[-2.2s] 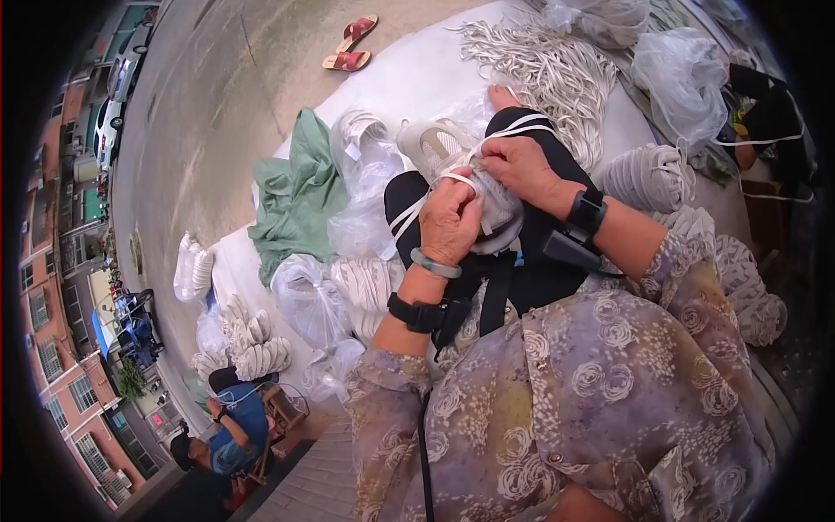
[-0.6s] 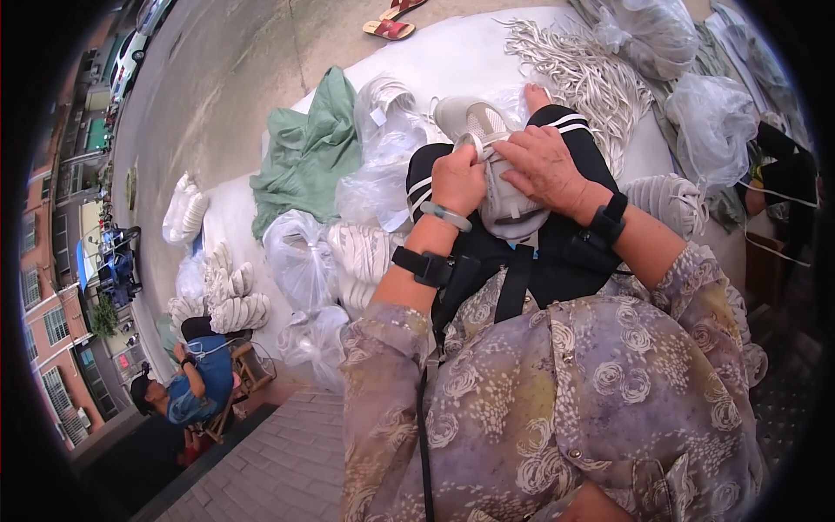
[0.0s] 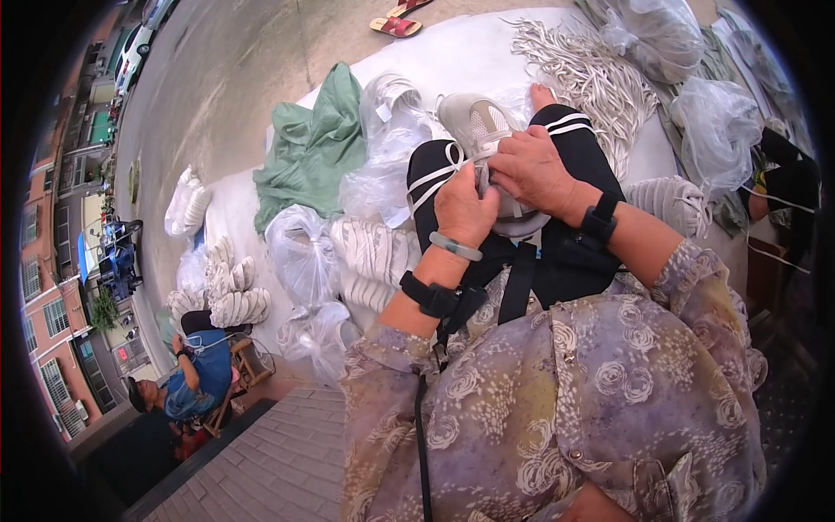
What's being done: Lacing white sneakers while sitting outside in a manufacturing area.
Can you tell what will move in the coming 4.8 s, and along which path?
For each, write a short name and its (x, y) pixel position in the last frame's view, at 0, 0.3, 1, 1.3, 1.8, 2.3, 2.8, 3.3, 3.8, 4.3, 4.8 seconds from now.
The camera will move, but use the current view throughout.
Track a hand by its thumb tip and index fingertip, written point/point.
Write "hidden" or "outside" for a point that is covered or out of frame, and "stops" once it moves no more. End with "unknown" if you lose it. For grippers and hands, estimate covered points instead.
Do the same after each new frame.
white sneaker: (491, 157) (491, 159) (501, 164) (502, 165) (502, 165) (502, 166) (501, 148) (509, 157) (513, 160) (502, 164) (500, 167)
flat white shoelace: (485, 150) (481, 156) (518, 159) (511, 156) (503, 157) (515, 158) (523, 139) (524, 136) (528, 138) (481, 166) (502, 153)
left hand: (493, 188)/(479, 174) (478, 182)/(478, 163) (494, 187)/(487, 167) (461, 163)/(457, 153) (428, 154)/(429, 151) (480, 167)/(477, 162) (512, 164)/(510, 156) (517, 155)/(511, 148) (507, 159)/(500, 154) (321, 318)/(311, 316) (464, 179)/(456, 170)
right hand: (502, 176)/(497, 171) (494, 172)/(492, 166) (727, 201)/(730, 203) (667, 219)/(669, 213) (559, 185)/(559, 177) (680, 218)/(678, 211) (536, 188)/(538, 153) (533, 159)/(538, 153) (540, 169)/(535, 145) (540, 171)/(535, 145) (528, 147)/(529, 146)

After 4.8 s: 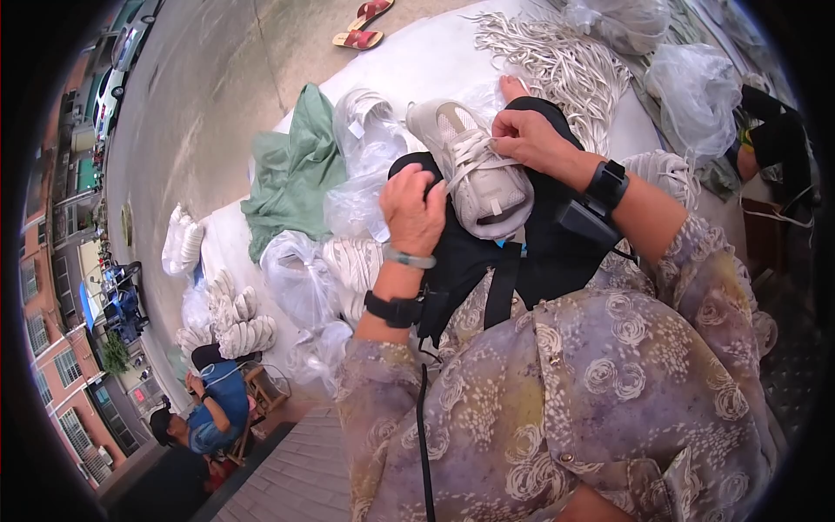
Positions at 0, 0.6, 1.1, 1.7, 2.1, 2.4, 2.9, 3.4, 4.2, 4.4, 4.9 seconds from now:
left hand: (439, 188)/(429, 181) (455, 178)/(446, 183) (465, 191)/(458, 202) (431, 232)/(425, 241) (394, 243)/(391, 246) (332, 289)/(333, 289) (291, 335)/(297, 342) (471, 197)/(475, 209) (498, 187)/(491, 187) (496, 181)/(488, 181) (494, 181)/(487, 182)
right hand: (498, 147)/(500, 144) (496, 153)/(498, 148) (498, 145)/(500, 141) (516, 165)/(523, 158) (575, 150)/(572, 141) (693, 110)/(686, 99) (751, 136)/(751, 133) (504, 151)/(504, 156) (509, 144)/(512, 145) stops

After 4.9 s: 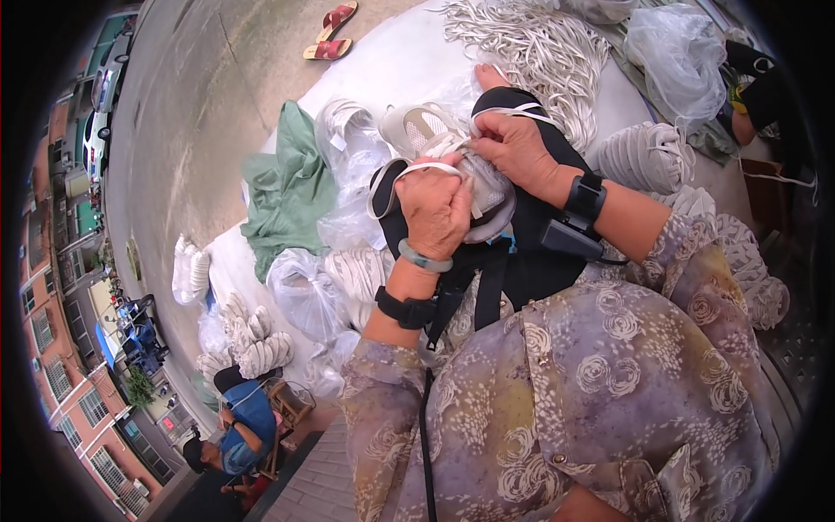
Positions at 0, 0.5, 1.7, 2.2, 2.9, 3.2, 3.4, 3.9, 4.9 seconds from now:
white sneaker: (457, 159) (454, 170) (447, 166) (455, 170) (452, 170) (452, 169) (449, 168) (446, 165) (438, 159)
flat white shoelace: (451, 149) (445, 156) (448, 154) (449, 154) (447, 156) (447, 153) (451, 151) (440, 151) (432, 161)
left hand: (469, 184)/(462, 186) (415, 176)/(417, 177) (421, 174)/(413, 175) (424, 172)/(419, 170) (427, 167)/(423, 165) (423, 170)/(418, 169) (436, 167)/(426, 163) (466, 194)/(430, 169) (436, 191)/(431, 173)
right hand: (474, 143)/(479, 139) (479, 144)/(492, 139) (491, 232)/(478, 229) outside outside (511, 211)/(539, 203) (498, 181)/(516, 168) (483, 181)/(496, 163) (451, 178)/(451, 173)

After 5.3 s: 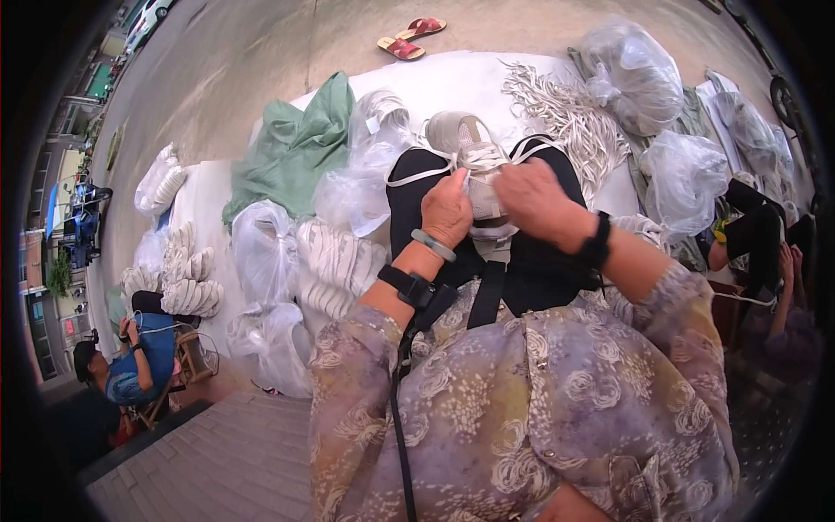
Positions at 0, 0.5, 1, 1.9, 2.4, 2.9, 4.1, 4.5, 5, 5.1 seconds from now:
flat white shoelace: (480, 162) (486, 168) (482, 168) (487, 169) (502, 157) (500, 164) (478, 169) (483, 170) (487, 174) (492, 174)
left hand: (463, 191)/(464, 171) (455, 191)/(448, 177) (448, 179)/(442, 180) (458, 182)/(457, 173) (488, 175)/(485, 171) (495, 182)/(490, 173) (422, 208)/(413, 196) (459, 217)/(456, 215) (453, 263)/(439, 266) (457, 265)/(440, 267)
right hand: (513, 199)/(512, 197) (629, 234)/(631, 235) (528, 196)/(520, 176) (596, 235)/(601, 223) (501, 196)/(509, 174) (511, 186)/(503, 167) (502, 170)/(514, 161) (510, 170)/(504, 163) (513, 171)/(505, 166) (515, 163)/(508, 159)

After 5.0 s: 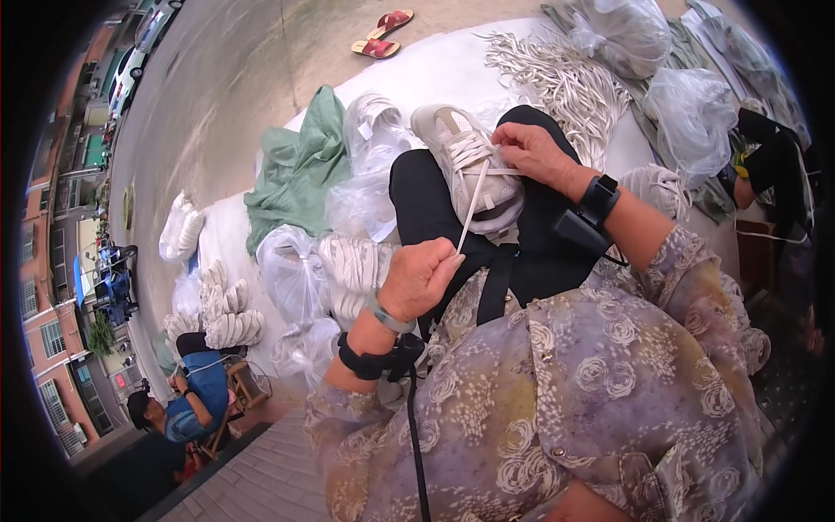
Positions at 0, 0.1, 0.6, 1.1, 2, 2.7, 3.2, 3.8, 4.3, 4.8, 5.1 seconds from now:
flat white shoelace: (475, 161) (475, 162) (478, 225) (462, 146) (615, 114) (471, 149) (466, 161) (472, 156) (484, 145) (477, 143) (478, 150)
left hand: (455, 261)/(442, 267) (458, 263)/(442, 268) (472, 261)/(459, 263) (415, 193)/(416, 198) (517, 169)/(526, 156) (184, 244)/(179, 232) (183, 258)/(183, 257) (278, 212)/(282, 207) (483, 183)/(482, 178) (470, 179)/(463, 172) (469, 179)/(470, 177)
right hand: (504, 150)/(495, 146) (504, 141)/(497, 139) (447, 187)/(450, 185) (487, 100)/(470, 113) (718, 59)/(706, 51) (749, 92)/(742, 79) unknown

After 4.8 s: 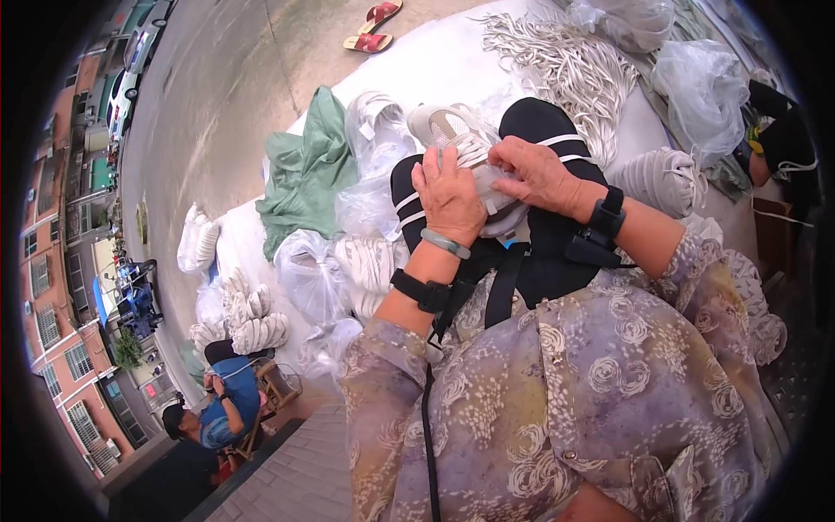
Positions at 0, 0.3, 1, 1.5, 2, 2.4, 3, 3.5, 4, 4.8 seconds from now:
white sneaker: (472, 162) (471, 170) (467, 168) (468, 169) (464, 164) (473, 166) (463, 179) stops
flat white shoelace: (475, 149) (476, 156) (471, 154) (472, 151) (472, 148) (495, 160) (473, 169) (486, 166) (483, 165) (495, 165)
left hand: (471, 186)/(464, 179) (470, 187)/(471, 184) (473, 193)/(468, 182) (468, 185)/(467, 175) (474, 178)/(473, 166) (475, 188)/(472, 171) (423, 193)/(421, 186) (445, 166)/(446, 161) (448, 194)/(442, 198) (452, 187)/(454, 180)
right hand: (504, 186)/(495, 165) (512, 191)/(502, 171) (508, 184)/(498, 167) (507, 183)/(498, 166) (490, 173)/(484, 167) (559, 168)/(555, 163) (542, 168)/(540, 162) (576, 170)/(572, 166) (565, 150)/(565, 145) (645, 140)/(640, 129)

